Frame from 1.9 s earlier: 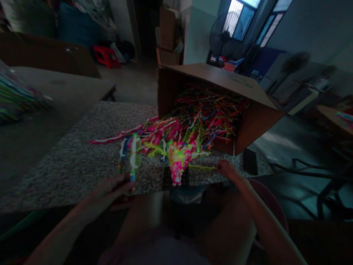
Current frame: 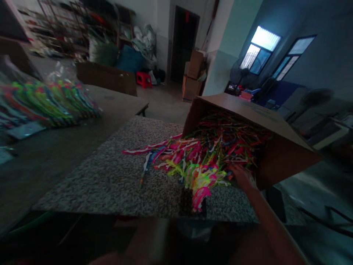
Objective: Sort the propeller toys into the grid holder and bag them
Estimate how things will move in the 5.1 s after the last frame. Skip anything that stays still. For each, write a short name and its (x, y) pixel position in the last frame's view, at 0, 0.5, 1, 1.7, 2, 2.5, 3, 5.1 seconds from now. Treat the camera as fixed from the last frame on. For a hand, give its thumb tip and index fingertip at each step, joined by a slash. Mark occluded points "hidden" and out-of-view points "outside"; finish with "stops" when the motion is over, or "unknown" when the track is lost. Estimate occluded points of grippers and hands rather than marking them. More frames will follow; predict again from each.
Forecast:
blue and white propeller toy: (146, 166) (151, 158) (160, 165) (189, 177) (187, 175) (183, 181) (187, 178) (189, 178)
blue and white propeller toy: hidden (244, 189) (234, 189) (211, 181) (211, 181) (216, 184) (206, 175) hidden
yellow propeller toy: (222, 183) (222, 183) (222, 183) (222, 183) (222, 183) (222, 183) (222, 183) (242, 194)
right hand: (235, 173)/(229, 169) (248, 182)/(243, 184) (232, 205)/(234, 211) (205, 192)/(206, 193) (204, 194)/(204, 192) (202, 197)/(203, 196) (199, 197)/(199, 195) (230, 206)/(235, 207)

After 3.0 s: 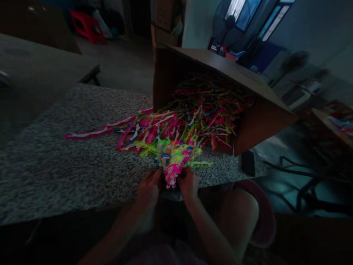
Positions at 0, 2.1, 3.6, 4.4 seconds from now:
yellow propeller toy: (201, 163) (219, 165) (204, 161) (208, 164)
yellow propeller toy: hidden (114, 158) (162, 160) (161, 162)
left hand: (160, 179)/(165, 171) (107, 180)/(108, 182) (159, 176)/(160, 173) (160, 176)/(160, 175)
right hand: (178, 176)/(178, 174) (209, 178)/(215, 177) (193, 171)/(197, 172) (189, 173)/(189, 173)

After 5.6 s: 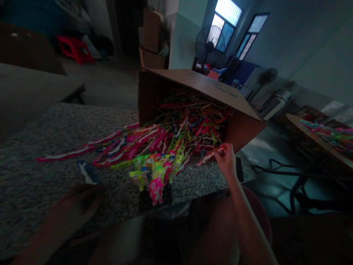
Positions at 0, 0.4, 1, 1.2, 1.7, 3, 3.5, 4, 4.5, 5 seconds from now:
blue and white propeller toy: hidden (90, 181) (74, 205) (126, 188) (141, 184) (141, 186) (144, 177) hidden hidden hidden
orange propeller toy: (208, 157) (196, 179) (196, 170) (188, 181) (182, 176) (174, 172) (168, 171) hidden hidden hidden
pink and white propeller toy: hidden (214, 156) (214, 156) (214, 156) (214, 156) (214, 156) (214, 156) (209, 160) (204, 165) (193, 172)
yellow propeller toy: (122, 164) (122, 164) (122, 164) (122, 164) (122, 164) (122, 164) (122, 164) (123, 170) (42, 207) outside
right hand: (213, 152)/(215, 147) (193, 170)/(194, 165) (188, 189)/(192, 188) (172, 193)/(177, 192) (169, 189)/(173, 189) (166, 192)/(168, 191) (172, 186)/(174, 182) unknown

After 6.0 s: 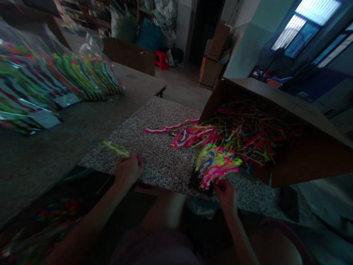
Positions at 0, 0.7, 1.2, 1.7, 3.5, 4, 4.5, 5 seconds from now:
yellow propeller toy: (117, 149) (135, 146) (137, 140) (175, 152) (198, 160) (198, 160) (198, 160) hidden
pink and white propeller toy: hidden hidden hidden hidden (192, 133) (187, 144) (192, 155) (199, 169)
pink and white propeller toy: hidden hidden hidden hidden hidden (232, 179) (262, 161) (232, 179)
green propeller toy: hidden hidden hidden hidden hidden (236, 190) (238, 184) (238, 184)
left hand: (143, 159)/(137, 157) (137, 157)/(122, 152) (136, 157)/(135, 157) (185, 173)/(178, 173) (178, 148)/(186, 143) (181, 149)/(179, 147) unknown
right hand: (213, 182)/(217, 184) (181, 154)/(180, 150) (140, 212)/(139, 209) (149, 229)/(149, 224) (235, 169)/(230, 160) (249, 182)/(243, 173) (280, 174)/(276, 170) (216, 186)/(217, 189)

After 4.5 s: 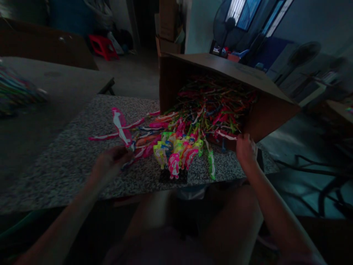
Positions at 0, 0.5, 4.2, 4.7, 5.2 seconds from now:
pink and white propeller toy: (157, 152) (167, 164) hidden hidden (168, 157)
pink and white propeller toy: (226, 135) (201, 162) hidden hidden (189, 157)
right hand: (242, 142)/(238, 140) (188, 174)/(191, 175) (253, 172)/(251, 171) (248, 176)/(246, 174) (221, 152)/(212, 148)

